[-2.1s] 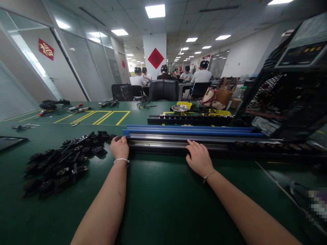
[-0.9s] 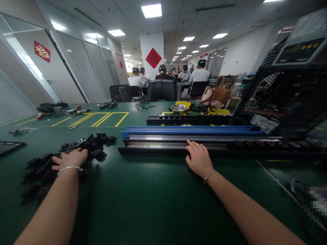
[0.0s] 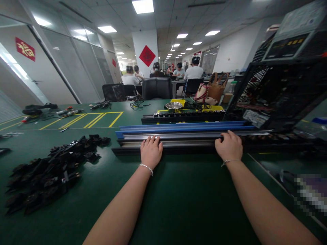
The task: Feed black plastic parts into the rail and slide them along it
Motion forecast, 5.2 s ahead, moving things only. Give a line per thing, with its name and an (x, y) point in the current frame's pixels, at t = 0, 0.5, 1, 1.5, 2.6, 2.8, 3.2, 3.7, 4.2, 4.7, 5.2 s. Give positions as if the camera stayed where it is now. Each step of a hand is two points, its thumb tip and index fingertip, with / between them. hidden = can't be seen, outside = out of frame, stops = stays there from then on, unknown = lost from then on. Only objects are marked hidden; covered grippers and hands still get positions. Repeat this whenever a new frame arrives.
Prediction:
black plastic socket part: (223, 139) (222, 139) (219, 140) (214, 141) (208, 143) (208, 142) (207, 143) (206, 143) (205, 143) (202, 143) (201, 143)
right hand: (220, 139)/(220, 134) (220, 140)/(217, 136) (221, 140)/(215, 138) (216, 140)/(210, 139) (208, 141)/(202, 140) (207, 142)/(202, 140) (205, 142)/(200, 141) (204, 142)/(200, 140) (202, 142)/(198, 139) (199, 142)/(196, 136) (198, 142)/(195, 136)

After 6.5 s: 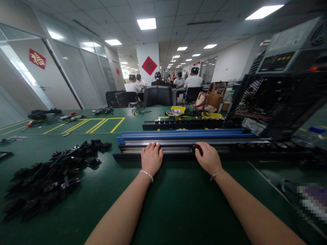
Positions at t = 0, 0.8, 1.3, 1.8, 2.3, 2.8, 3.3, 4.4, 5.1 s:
black plastic socket part: (195, 148) (189, 148) (185, 148) (182, 149) (178, 148) (177, 149) (175, 149) (168, 148) (165, 147)
right hand: (197, 149)/(195, 144) (193, 151)/(189, 144) (189, 154)/(186, 145) (187, 155)/(185, 149) (184, 158)/(181, 152) (183, 159)/(181, 153) (181, 163)/(179, 157) (178, 168)/(176, 166) (183, 160)/(178, 151)

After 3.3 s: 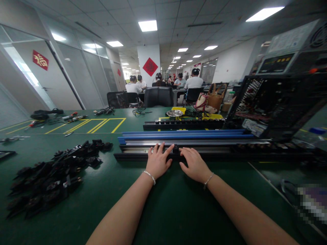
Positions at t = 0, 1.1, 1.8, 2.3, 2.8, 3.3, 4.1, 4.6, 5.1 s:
black plastic socket part: (176, 149) (169, 148) (165, 148) (163, 148) (160, 147) (158, 147) (153, 147) (150, 147) (148, 147)
left hand: (171, 159)/(173, 145) (172, 162)/(175, 146) (170, 160)/(170, 148) (174, 157)/(168, 147) (169, 153)/(164, 146) (168, 153)/(162, 145) (164, 151)/(158, 144) (159, 150)/(156, 145) (155, 149)/(154, 146)
right hand: (182, 163)/(179, 157) (178, 168)/(176, 166) (183, 161)/(179, 152) stops

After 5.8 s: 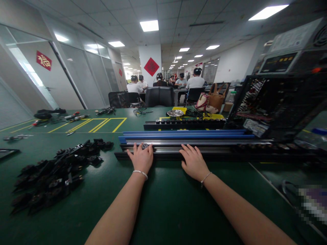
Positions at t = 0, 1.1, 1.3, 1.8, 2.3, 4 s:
black plastic socket part: (145, 146) (140, 146) (139, 146) (137, 146) (133, 146) (105, 148)
left hand: (151, 147)/(151, 146) (144, 146)/(146, 146) (143, 146)/(145, 146) (142, 146)/(143, 145) (137, 146)/(139, 145) (109, 147)/(107, 149)

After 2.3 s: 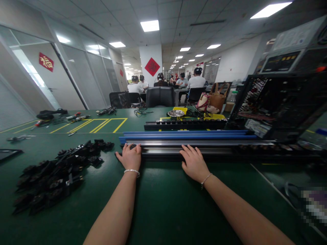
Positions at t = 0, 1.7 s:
black plastic socket part: (133, 146) (106, 148)
left hand: (137, 147)/(139, 146) (109, 148)/(107, 149)

